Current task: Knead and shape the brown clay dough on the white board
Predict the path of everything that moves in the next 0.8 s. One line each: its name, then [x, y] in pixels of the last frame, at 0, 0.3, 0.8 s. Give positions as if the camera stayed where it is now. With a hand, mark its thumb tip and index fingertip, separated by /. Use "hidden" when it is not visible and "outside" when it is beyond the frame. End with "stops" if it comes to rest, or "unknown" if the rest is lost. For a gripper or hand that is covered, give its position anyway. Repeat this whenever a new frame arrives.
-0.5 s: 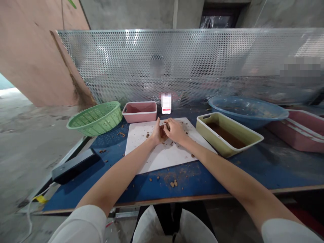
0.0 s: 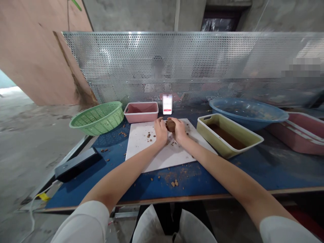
brown clay lump: [171, 126] [170, 126] [164, 120]
left hand: [162, 119]/[164, 118] [161, 118]/[165, 114] [160, 115]/[162, 109]
right hand: [171, 118]/[169, 120] [167, 118]/[164, 122] [163, 110]/[161, 118]

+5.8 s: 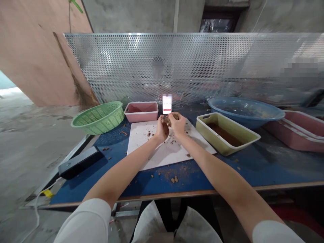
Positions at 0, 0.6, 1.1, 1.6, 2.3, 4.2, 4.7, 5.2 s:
brown clay lump: [166, 124] [167, 122] [160, 126] [166, 125] [175, 125] [172, 123] [169, 124] [161, 126]
right hand: [169, 114]/[169, 116] [164, 116]/[164, 116] [159, 121]/[159, 111] [169, 116]/[166, 113] [177, 112]/[166, 113] [176, 112]/[169, 117] unknown

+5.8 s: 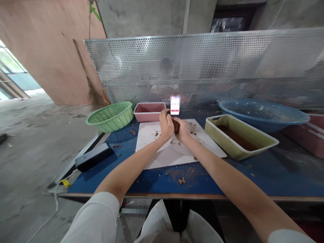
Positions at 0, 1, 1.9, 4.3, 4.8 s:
left hand: [168, 114]/[170, 110] [172, 113]/[172, 108] [181, 117]/[182, 124] unknown

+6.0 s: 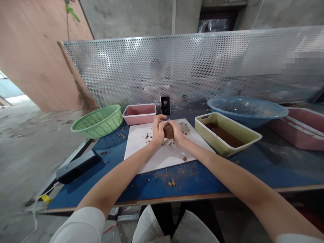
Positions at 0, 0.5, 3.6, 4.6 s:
left hand: [164, 121]/[166, 119] [171, 123]/[171, 118] [162, 117]/[170, 122] [162, 114]/[162, 110]
right hand: [168, 118]/[165, 127] [179, 115]/[169, 119] [167, 122]/[164, 121] [169, 118]/[165, 124]

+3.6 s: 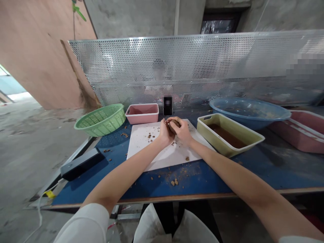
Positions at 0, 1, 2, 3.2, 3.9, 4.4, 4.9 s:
brown clay lump: [171, 128] [173, 128] [179, 127] [175, 128] [170, 128] [169, 128] [172, 125]
left hand: [165, 117]/[173, 122] [165, 113]/[166, 110] [176, 120]/[182, 127] [164, 122]/[170, 122] [168, 118]/[173, 121] [166, 118]/[170, 122] [164, 112]/[170, 115]
right hand: [170, 122]/[167, 121] [172, 117]/[168, 123] [181, 115]/[169, 121] [176, 115]/[171, 125] [174, 116]/[169, 121] [167, 122]/[163, 123] [171, 135]/[167, 121]

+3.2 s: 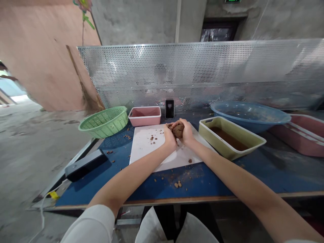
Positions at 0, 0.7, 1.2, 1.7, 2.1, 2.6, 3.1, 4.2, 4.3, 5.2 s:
brown clay lump: [178, 130] [173, 130] [172, 130] [175, 127] [218, 118] [221, 126] [227, 125] [173, 125] [168, 125] [170, 124]
left hand: [167, 124]/[173, 125] [171, 120]/[176, 124] [169, 120]/[173, 124] [167, 114]/[173, 117] [165, 115]/[167, 114] [164, 116]/[164, 115] [164, 117]/[163, 117] [167, 117]/[175, 118] [165, 116]/[172, 117] [166, 116]/[167, 115]
right hand: [179, 117]/[175, 127] [178, 118]/[172, 123] [171, 124]/[167, 125] [174, 136]/[171, 123] [212, 125]/[213, 115] [217, 132]/[216, 124] [220, 127]/[223, 122] [172, 126]/[175, 118] [167, 121]/[168, 117] [168, 116]/[167, 117]

